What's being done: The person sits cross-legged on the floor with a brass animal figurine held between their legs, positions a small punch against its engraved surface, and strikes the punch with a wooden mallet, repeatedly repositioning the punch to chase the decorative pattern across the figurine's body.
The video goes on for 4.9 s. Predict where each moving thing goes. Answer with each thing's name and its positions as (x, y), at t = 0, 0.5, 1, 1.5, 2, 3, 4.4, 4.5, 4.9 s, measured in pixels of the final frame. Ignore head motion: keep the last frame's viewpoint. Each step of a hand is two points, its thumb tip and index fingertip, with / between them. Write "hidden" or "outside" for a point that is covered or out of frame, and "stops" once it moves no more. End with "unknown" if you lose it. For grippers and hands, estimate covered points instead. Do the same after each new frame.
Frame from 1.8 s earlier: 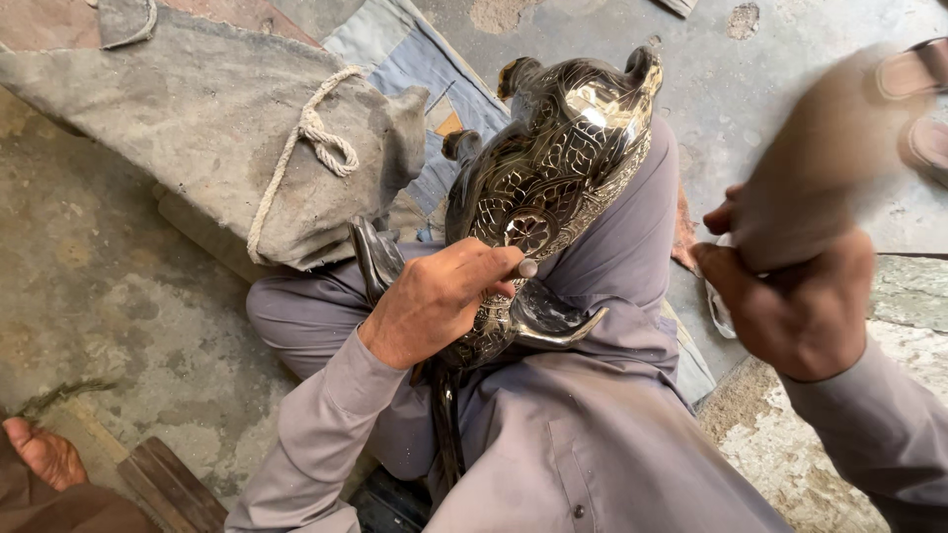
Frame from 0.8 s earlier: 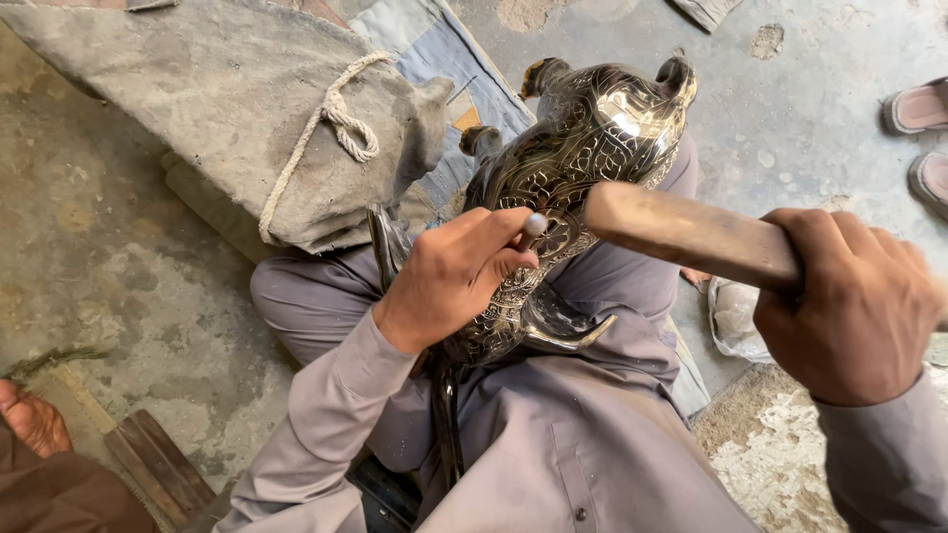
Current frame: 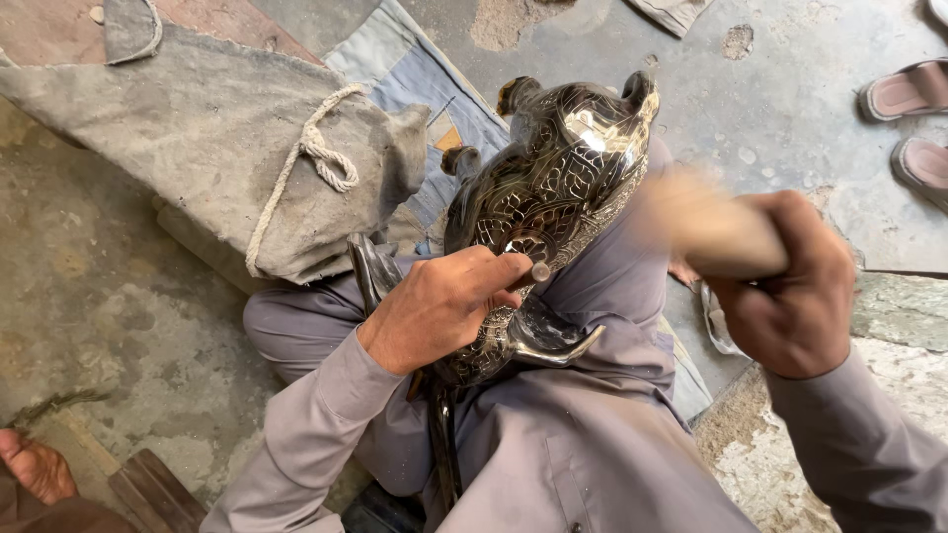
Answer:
wooden mallet: (726, 237) (822, 187) (679, 270) (685, 264) (771, 264) (698, 200) (720, 194) (686, 224) (680, 248)
small metal punch: (529, 275) (528, 278) (518, 283) (533, 281) (549, 278) (522, 253) (531, 256) (533, 255) (522, 266)
left hand: (495, 290)/(525, 260) (504, 295)/(523, 268) (502, 293)/(527, 268) (501, 292)/(533, 270) (516, 292)/(543, 267) (500, 280)/(517, 242) (487, 274)/(527, 246) stops
right hand: (697, 247)/(707, 233) (700, 256)/(721, 233) (679, 263)/(704, 245) (710, 279)/(731, 253) (742, 298)/(747, 262) (695, 238)/(702, 202) (682, 262)/(690, 216) (690, 261)/(698, 212) (689, 265)/(701, 217)

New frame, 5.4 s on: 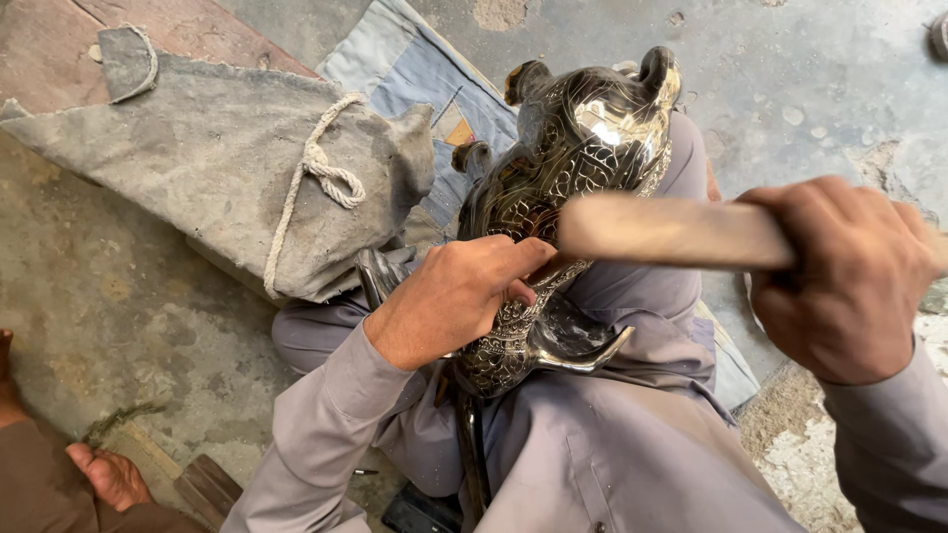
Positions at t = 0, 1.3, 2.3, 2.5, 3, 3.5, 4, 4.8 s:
wooden mallet: (726, 235) (707, 215) (800, 148) (835, 140) (826, 145) (701, 237) (705, 234) (628, 197)
small metal punch: (545, 268) (572, 242) (562, 242) (559, 242) (554, 244) (545, 252) (546, 240) (509, 253)
left hand: (503, 277)/(548, 250) (526, 269)/(559, 239) (510, 268)/(553, 235) (508, 268)/(553, 235) (503, 268)/(553, 236) (506, 263)/(552, 235) (504, 260)/(540, 223) (536, 271)/(518, 233)
right hand: (726, 258)/(756, 212) (725, 255)/(735, 214) (707, 248)/(730, 203) (709, 237)/(737, 198) (703, 248)/(732, 199) (713, 264)/(729, 218) (715, 260)/(748, 219) (636, 296)/(680, 213)

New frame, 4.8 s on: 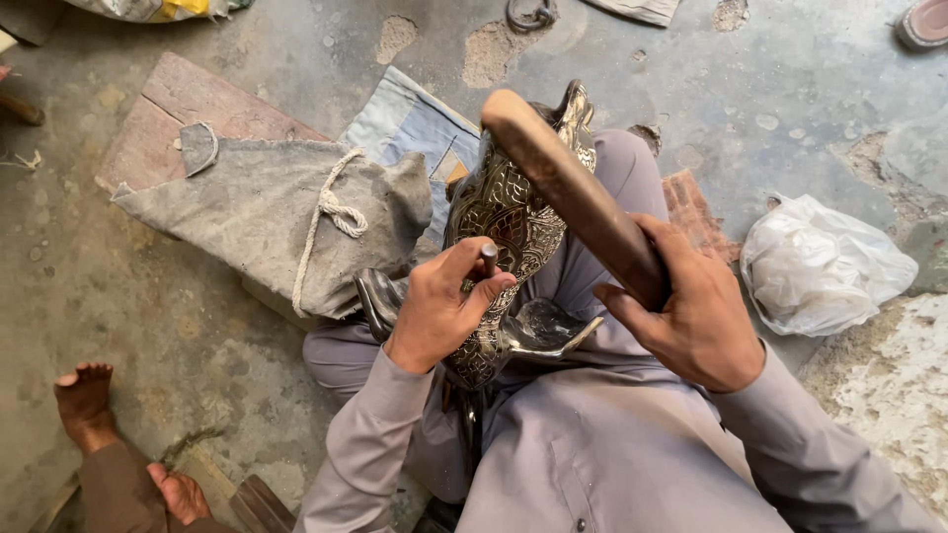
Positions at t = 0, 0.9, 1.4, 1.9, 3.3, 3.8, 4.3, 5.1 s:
wooden mallet: (585, 204) (538, 235) (522, 218) (527, 221) (592, 202) (519, 223) (553, 161) (541, 237)
small metal punch: (487, 262) (476, 279) (482, 267) (484, 267) (476, 273) (481, 274) (484, 272) (483, 282)
left hand: (513, 276)/(494, 245) (505, 276)/(489, 254) (503, 278)/(492, 252) (505, 278)/(491, 261) (502, 285)/(484, 263) (502, 288)/(488, 263) (506, 285)/(492, 249) (508, 286)/(495, 258)
right hand: (605, 291)/(633, 213) (607, 239)/(595, 196) (612, 241)/(598, 206) (615, 234)/(610, 211) (632, 234)/(660, 202) (603, 244)/(598, 209) (614, 237)/(612, 202) (611, 238)/(608, 200)

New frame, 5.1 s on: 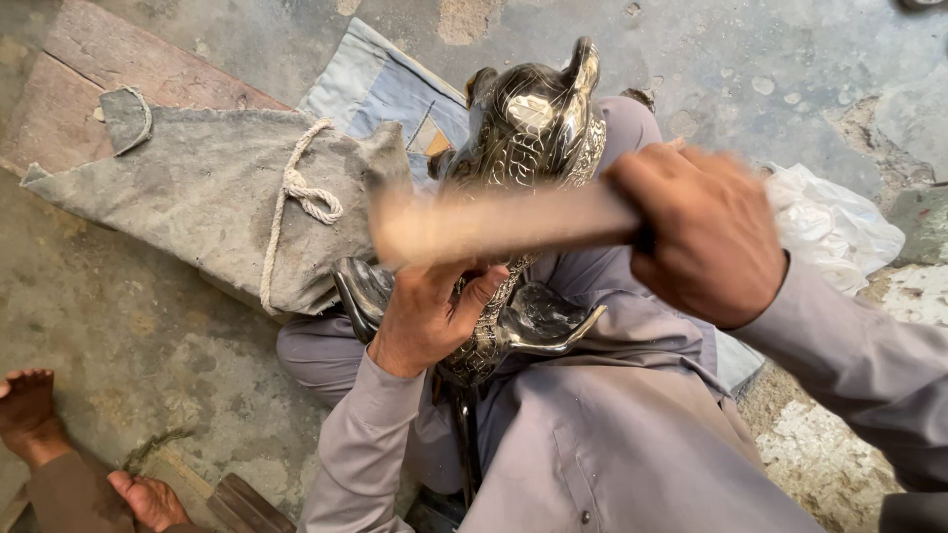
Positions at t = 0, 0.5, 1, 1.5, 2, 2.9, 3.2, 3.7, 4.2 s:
wooden mallet: (541, 221) (584, 210) (668, 104) (709, 117) (780, 124) (723, 97) (687, 167) (747, 117) (622, 86)
small metal punch: (477, 271) (483, 263) (486, 245) (397, 262) (423, 192) (539, 171) (538, 166) (537, 158) (529, 162)
left hand: (504, 274)/(489, 244) (505, 273)/(486, 226) (511, 269)/(497, 231) (432, 259)/(408, 242) (468, 209)/(442, 181) (533, 195)/(539, 152) (552, 202)/(575, 176) (528, 186)/(537, 138) (508, 188)/(528, 135)
right hand: (618, 221)/(616, 180) (652, 226)/(642, 180) (618, 220)/(635, 169) (671, 226)/(695, 181) (712, 222)/(735, 195) (722, 173)/(753, 124) (716, 190)/(746, 168) (732, 191)/(778, 157) (710, 110)/(724, 87)

